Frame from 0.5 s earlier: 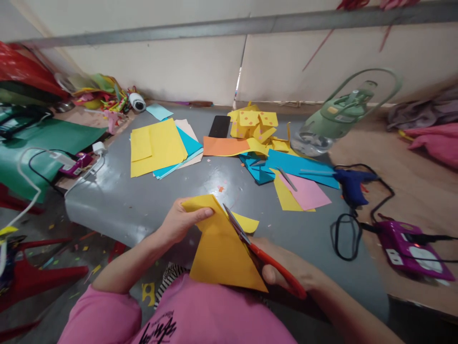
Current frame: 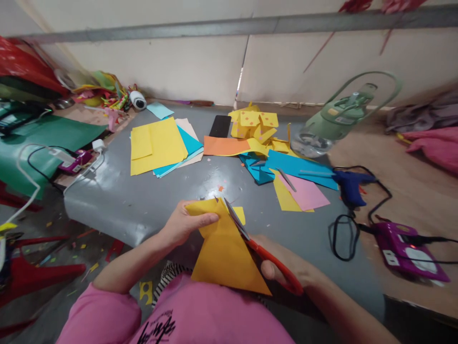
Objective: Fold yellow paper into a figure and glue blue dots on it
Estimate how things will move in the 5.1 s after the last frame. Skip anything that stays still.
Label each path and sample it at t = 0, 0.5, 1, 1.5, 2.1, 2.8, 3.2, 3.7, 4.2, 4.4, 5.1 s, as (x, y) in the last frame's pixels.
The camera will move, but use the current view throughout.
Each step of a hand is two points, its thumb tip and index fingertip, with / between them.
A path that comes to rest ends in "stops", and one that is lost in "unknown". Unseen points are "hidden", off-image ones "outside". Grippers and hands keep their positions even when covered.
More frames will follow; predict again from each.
yellow paper folded into a triangle: (225, 254) (221, 242) (235, 205) (226, 207) (236, 194) (236, 211) (235, 216) (246, 183) (242, 165) (232, 159) (217, 158)
scissors with red and yellow handles: (256, 248) (279, 228) (284, 187) (274, 186) (274, 186) (274, 186) (274, 186) (274, 186) (274, 186) (274, 186) (277, 189)
yellow rectangular paper strip: (238, 215) (238, 214) (223, 146) (264, 165) (284, 173) stops
left hand: (219, 216)/(216, 214) (213, 204)/(211, 203) (236, 153)/(230, 149) (237, 161)/(235, 143) (219, 143)/(215, 137) (219, 144)/(212, 155) (211, 141)/(209, 149) (211, 151)/(228, 207) (236, 187)/(234, 198) (235, 181)/(234, 184) (232, 183)/(224, 169)
right hand: (257, 271)/(219, 249) (261, 248)/(260, 233) (287, 191)/(291, 183) (279, 164)/(284, 173) (247, 188)/(242, 185) (251, 208)/(245, 202) (253, 216)/(247, 209) (276, 178)/(269, 176) (269, 161)/(261, 152) (272, 171)/(273, 153) (281, 199)/(286, 200)

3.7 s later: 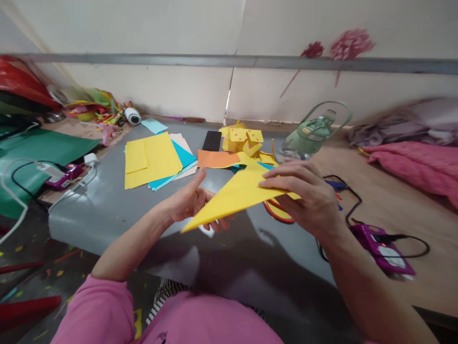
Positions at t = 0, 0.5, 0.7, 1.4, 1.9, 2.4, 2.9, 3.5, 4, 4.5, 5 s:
yellow paper folded into a triangle: (240, 194) (235, 177) (226, 173) (212, 171) (211, 171) (212, 183) (228, 218) (230, 212) stops
scissors with red and yellow handles: (273, 206) (273, 206) (273, 206) (265, 199) stops
left hand: (207, 165)/(224, 217) (232, 198)/(230, 208) (230, 192)/(229, 195) (227, 194)/(218, 182) (226, 194)/(217, 181) (209, 204)/(207, 200) (212, 222)/(215, 221) (226, 232)/(217, 223) (215, 224)/(216, 222) (212, 225)/(216, 224) (218, 229)/(218, 232)
right hand: (265, 189)/(259, 187) (258, 173)/(250, 166) (261, 182)/(261, 166) (271, 208)/(274, 209) (263, 205)/(266, 198) (246, 192)/(245, 198) (234, 265)/(232, 231) (249, 245)/(238, 238) (261, 235)/(253, 234) (244, 234)/(241, 233) (239, 233)/(241, 233)

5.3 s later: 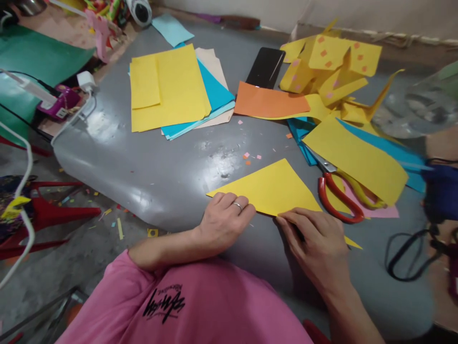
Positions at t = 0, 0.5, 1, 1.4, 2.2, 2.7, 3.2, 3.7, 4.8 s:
yellow paper folded into a triangle: (276, 189) (276, 189) (276, 188) (276, 188) (278, 192) (276, 192) (276, 192) (272, 191) (269, 181)
left hand: (250, 207)/(247, 211) (249, 203)/(245, 208) (250, 200)/(246, 204) (247, 197)/(245, 203) (247, 199)/(241, 201) (244, 199)/(235, 199) (228, 192)/(228, 187) (210, 185)/(221, 175) (260, 237)/(269, 199)
right hand: (277, 216)/(281, 216) (279, 217)/(280, 215) (279, 216)/(280, 216) (281, 213)/(283, 217) (290, 219)/(289, 221) (295, 218)/(298, 225) (295, 218)/(300, 227) (295, 215)/(301, 226) (329, 202)/(319, 206)

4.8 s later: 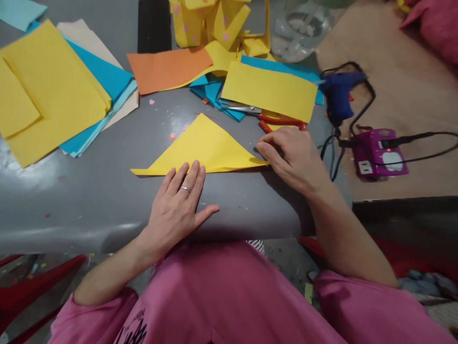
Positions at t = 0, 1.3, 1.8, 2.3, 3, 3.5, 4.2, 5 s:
left hand: (216, 206)/(207, 167) (226, 216)/(217, 171) (225, 213)/(216, 171) (225, 211)/(215, 171) (225, 206)/(215, 169) (226, 210)/(216, 169) (220, 207)/(196, 164) (183, 200)/(143, 167)
right hand: (255, 146)/(254, 152) (259, 165)/(265, 168) (266, 167)/(265, 166) (260, 166)/(264, 169) (220, 207)/(221, 171) (245, 201)/(256, 161) (222, 196)/(223, 165) (220, 197)/(223, 166)

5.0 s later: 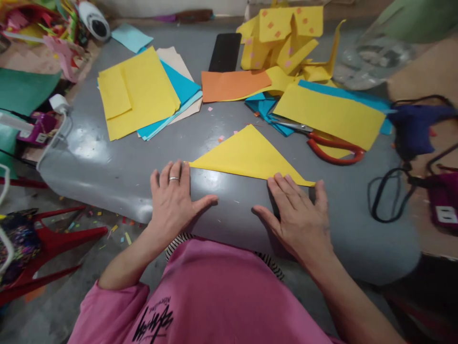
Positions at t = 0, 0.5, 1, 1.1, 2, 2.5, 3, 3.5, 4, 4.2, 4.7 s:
left hand: (221, 196)/(193, 160) (274, 221)/(258, 174) (229, 205)/(206, 162) (227, 204)/(205, 163) (233, 172)/(233, 176) (237, 165)/(231, 173) (219, 157)/(211, 159) (199, 150)/(198, 147) (226, 171)/(240, 164) (249, 194)/(253, 165) (251, 197)/(252, 166)
right hand: (255, 204)/(266, 175) (262, 203)/(268, 176) (267, 202)/(275, 179) (282, 201)/(291, 179) (288, 181)/(283, 182) (275, 171)/(274, 177) (272, 167)/(279, 173) (271, 167)/(282, 172) (272, 166)/(281, 171) (273, 167)/(281, 171) (311, 176)/(310, 178)

